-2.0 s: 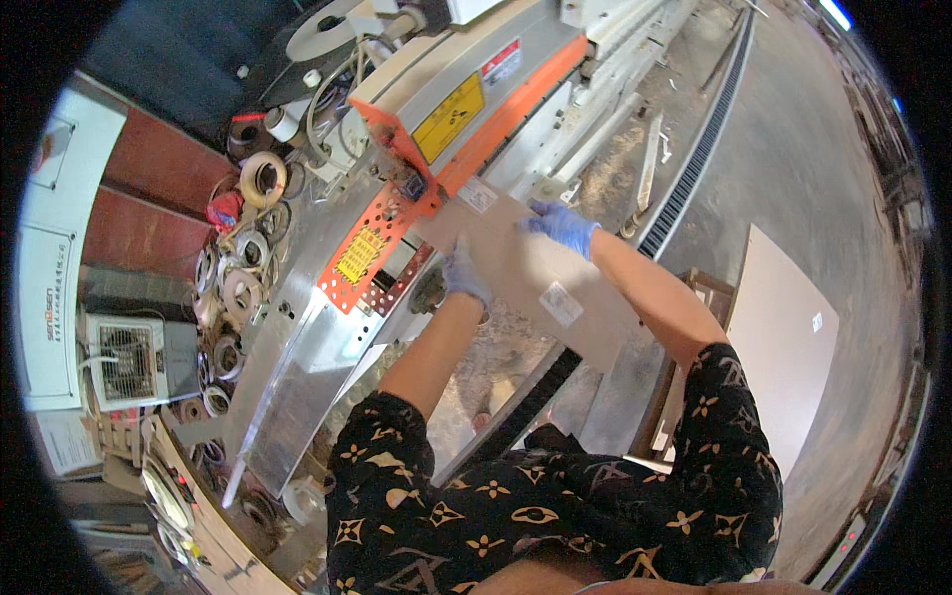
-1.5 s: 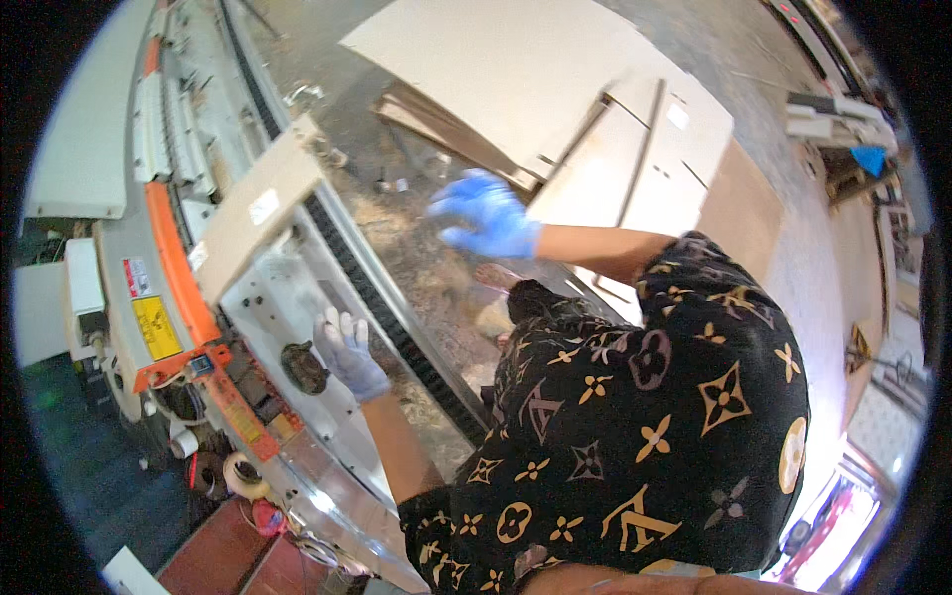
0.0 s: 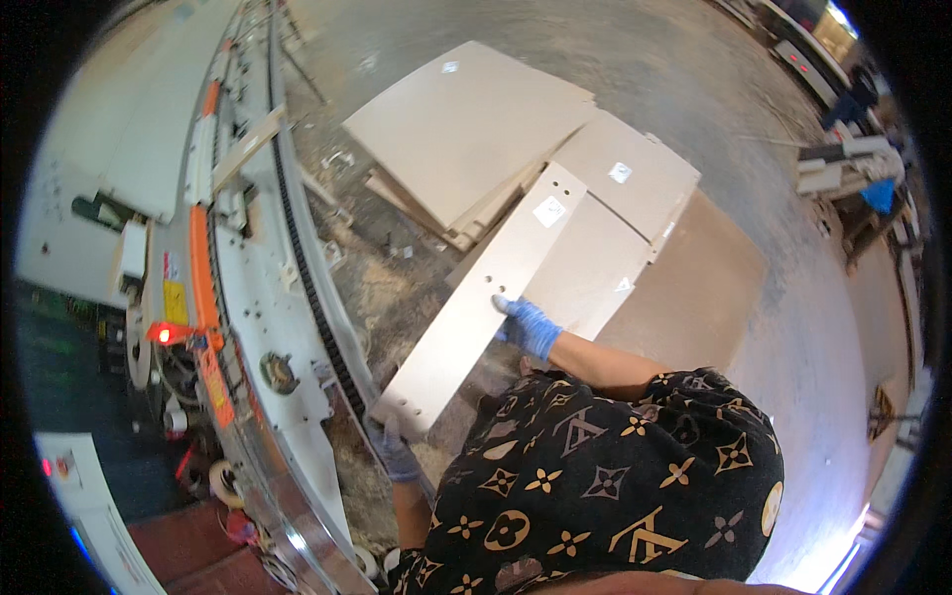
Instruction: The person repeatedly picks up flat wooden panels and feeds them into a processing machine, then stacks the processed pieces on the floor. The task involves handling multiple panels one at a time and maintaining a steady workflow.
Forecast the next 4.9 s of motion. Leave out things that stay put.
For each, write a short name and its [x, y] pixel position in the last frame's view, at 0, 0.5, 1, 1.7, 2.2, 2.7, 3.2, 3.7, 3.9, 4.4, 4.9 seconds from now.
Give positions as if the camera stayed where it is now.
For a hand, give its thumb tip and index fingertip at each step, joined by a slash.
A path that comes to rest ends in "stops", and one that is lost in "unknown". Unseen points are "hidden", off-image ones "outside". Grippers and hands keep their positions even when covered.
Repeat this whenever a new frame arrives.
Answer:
long wooden plank with drilled holes: [479, 297] [290, 456] [261, 450] [253, 412] [248, 399] hidden hidden hidden hidden hidden hidden
large square wooden panel: [588, 268] [588, 268] [588, 268] [613, 317] [613, 311] [596, 305] [507, 319] [341, 430] [301, 443] [284, 399] [283, 359]
left hand: [389, 417]/[380, 402] [357, 541]/[319, 543] [311, 520]/[283, 528] [283, 464]/[259, 472] [497, 386]/[473, 351] [524, 321]/[528, 324] [350, 421]/[415, 387] [348, 482]/[354, 469] [327, 477]/[332, 465] [307, 437]/[317, 410] [282, 391]/[299, 371]
right hand: [493, 296]/[490, 292] [310, 453]/[310, 451] [329, 461]/[322, 455] [625, 377]/[648, 368] [623, 384]/[624, 384] [608, 367]/[599, 367] [605, 342]/[585, 326] [353, 361]/[355, 337] [348, 372]/[337, 350] [478, 364]/[470, 350] [558, 362]/[554, 355]

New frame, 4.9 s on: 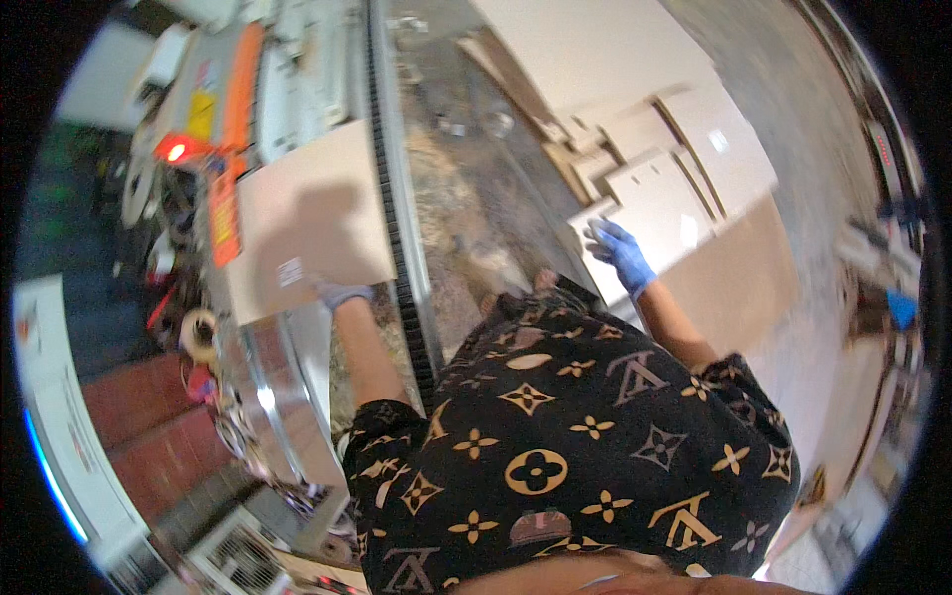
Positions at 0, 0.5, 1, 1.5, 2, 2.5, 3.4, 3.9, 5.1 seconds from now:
large square wooden panel: [309, 223] [305, 149] [286, 19] [286, 19] [286, 19] [286, 19] [286, 19] [286, 19] hidden
small notched wooden panel with two holes: [657, 208] [657, 208] [668, 207] [646, 195] [575, 183] [273, 245] [245, 193] [215, 155] [215, 155]
square wooden panel with central label: [721, 144] [721, 144] [721, 144] [721, 144] [721, 144] [721, 144] [721, 144] [721, 144] [686, 203]
left hand: [305, 260]/[322, 238] [294, 178]/[311, 171] [434, 220]/[428, 208] [546, 215]/[531, 193] [516, 216]/[516, 204] [301, 291]/[303, 291] [248, 218]/[261, 206] [229, 208]/[241, 203] [516, 207]/[509, 185]
right hand: [597, 232]/[591, 225] [653, 272]/[661, 275] [636, 259]/[639, 261] [653, 228]/[664, 225] [622, 245]/[619, 236] [530, 217]/[524, 211] [532, 227]/[530, 221] [663, 219]/[685, 224] [714, 307]/[706, 292]

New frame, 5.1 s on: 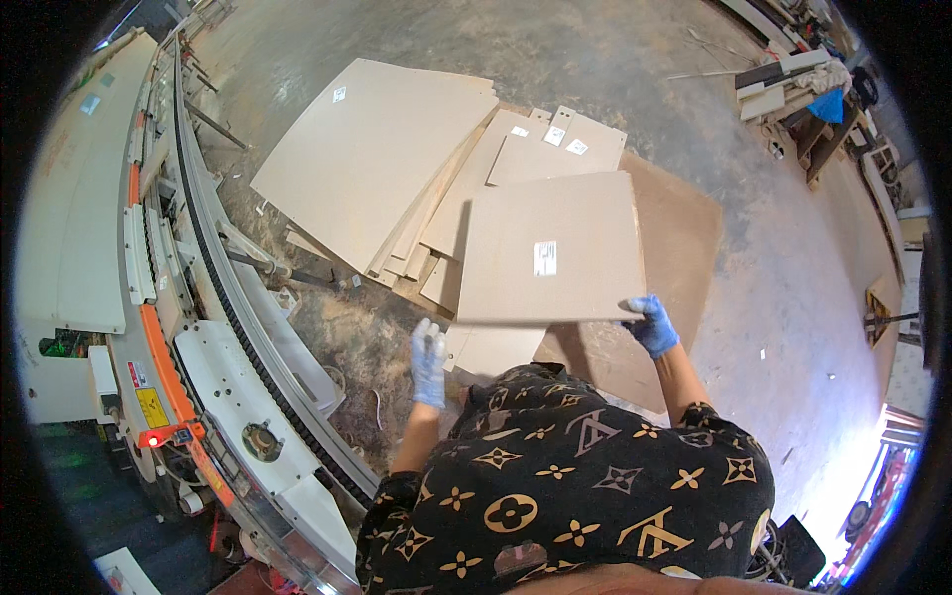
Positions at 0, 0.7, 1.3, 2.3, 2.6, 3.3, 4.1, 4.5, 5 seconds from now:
square wooden panel with central label: [550, 250] [298, 431] [262, 486] [210, 389] [142, 304] stops
small notched wooden panel with two holes: [538, 161] [538, 161] [538, 161] [536, 165] [538, 165] [497, 210] [266, 464] [253, 460] [218, 402]
left hand: [438, 336]/[426, 319] [355, 487]/[353, 477] [311, 501]/[316, 491] [254, 435]/[257, 429] [299, 431]/[294, 430] [372, 363]/[375, 347] [296, 460]/[296, 451] [267, 458]/[274, 446] [219, 406]/[235, 394]
right hand: [630, 304]/[619, 294] [362, 307]/[358, 319] [398, 349]/[393, 358] [551, 230]/[576, 208] [571, 222]/[580, 200] [548, 242]/[545, 245] [414, 341]/[408, 340] [413, 349]/[410, 347] [511, 319]/[515, 313]

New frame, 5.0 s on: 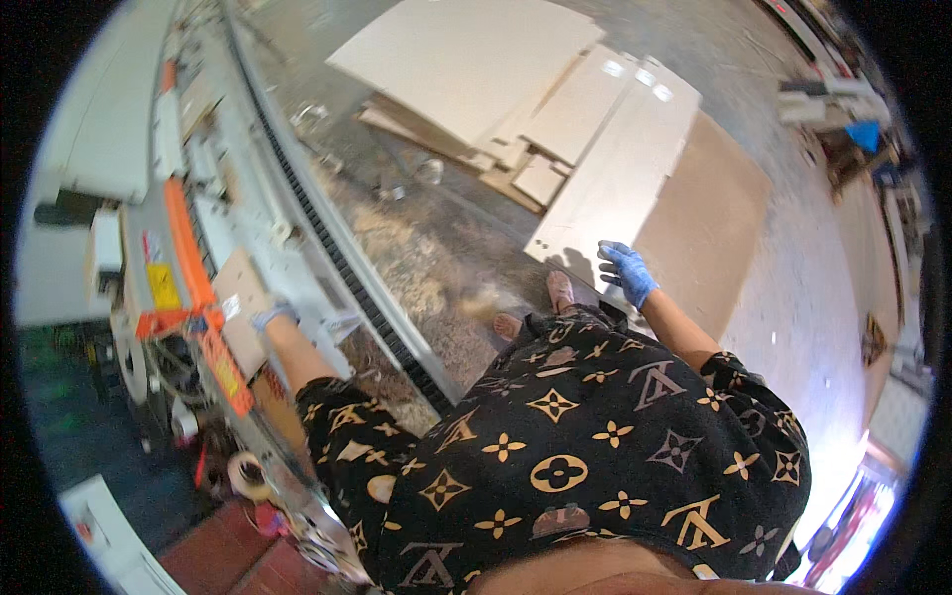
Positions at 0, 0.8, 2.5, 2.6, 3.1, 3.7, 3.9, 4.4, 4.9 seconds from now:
small notched wooden panel with two holes: [242, 309] [209, 234] hidden hidden hidden hidden hidden hidden hidden
long wide wooden plank: [628, 186] [670, 179] [383, 318] [377, 316] [324, 288] [284, 214] [299, 166] outside outside
long narrow wooden strip: [589, 167] [589, 167] [589, 167] [589, 167] [589, 167] [589, 167] [589, 167] [589, 167] [640, 104]
left hand: [244, 313]/[263, 301] [516, 275]/[495, 263] [356, 364]/[359, 355] [355, 354]/[356, 350] [297, 336]/[295, 335] [273, 299]/[276, 298] [257, 273]/[265, 270] [443, 231]/[439, 219] [575, 236]/[558, 222]
right hand: [602, 247]/[600, 245] [672, 278]/[650, 279] [542, 235]/[527, 239] [538, 236]/[524, 242] [464, 199]/[459, 209] [428, 155]/[427, 168] [408, 137]/[402, 152] [645, 175]/[659, 175] [690, 154]/[702, 154]

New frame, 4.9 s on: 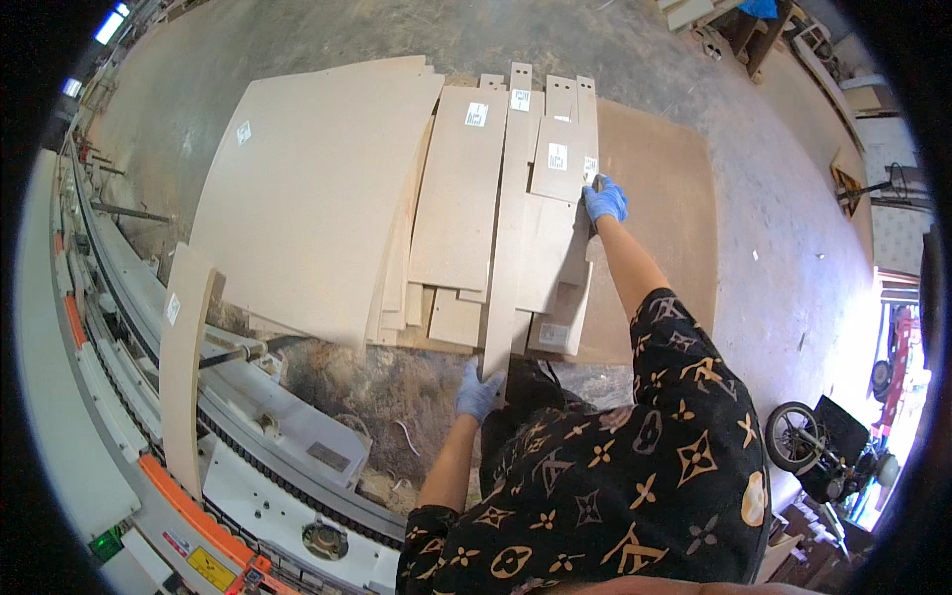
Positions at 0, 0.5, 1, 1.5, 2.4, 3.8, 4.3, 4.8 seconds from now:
long narrow wooden strip: [509, 223] [509, 206] [499, 218] [448, 278] [333, 544] [379, 468] [358, 429] [307, 351]
short narrow wooden strip: [589, 141] [589, 139] [602, 144] [628, 148] outside outside [258, 578] hidden
left hand: [504, 373]/[483, 357] [497, 374]/[479, 367] [485, 395]/[467, 387] [449, 480]/[413, 465] [394, 590]/outside [332, 560]/[329, 548] [301, 541]/[297, 528] [239, 513]/[245, 498]
right hand: [592, 189]/[605, 179] [595, 195]/[608, 179] [600, 210]/[610, 195] [631, 204]/[643, 189] [349, 473]/[317, 488] [324, 522]/[307, 523] [284, 506]/[274, 505] [231, 502]/[214, 486]

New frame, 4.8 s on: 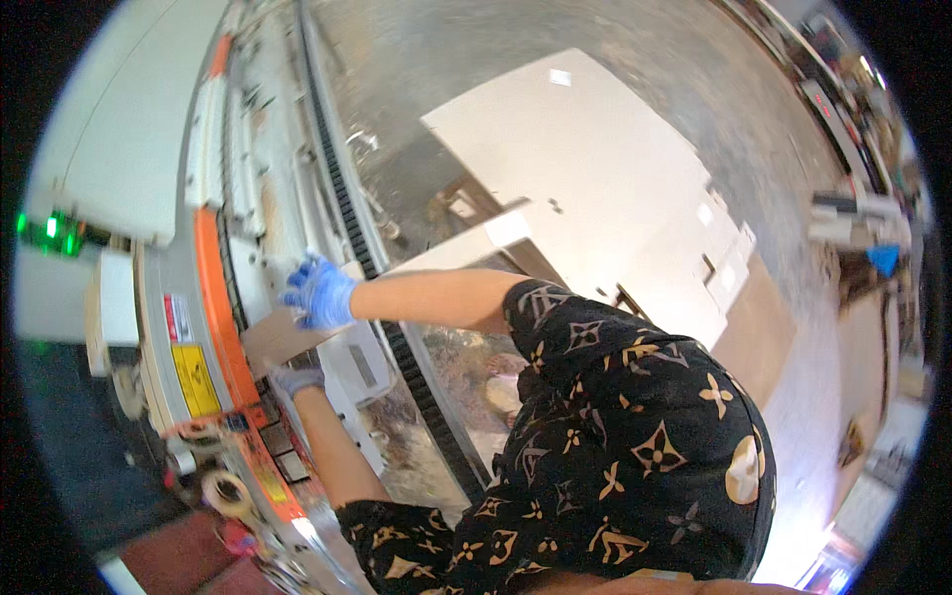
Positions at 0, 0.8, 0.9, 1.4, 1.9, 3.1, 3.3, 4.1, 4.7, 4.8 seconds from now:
long narrow wooden strip: [416, 268] [329, 129] [329, 129] [329, 129] [329, 129] [329, 129] [329, 129] hidden hidden hidden
left hand: [274, 339]/[287, 332] [486, 390]/[466, 369] [554, 367]/[544, 343] [621, 330]/[611, 309] [619, 308]/[600, 296] [643, 261]/[626, 266] [654, 272]/[638, 276] unknown
right hand: [302, 322]/[292, 296] [688, 438]/[692, 429] [692, 439]/[696, 431] [681, 429]/[681, 426] [716, 368]/[713, 370] [704, 184]/[699, 184] [697, 186]/[692, 185] [705, 264]/[702, 266] [694, 297]/[688, 293] [692, 293]/[687, 290]

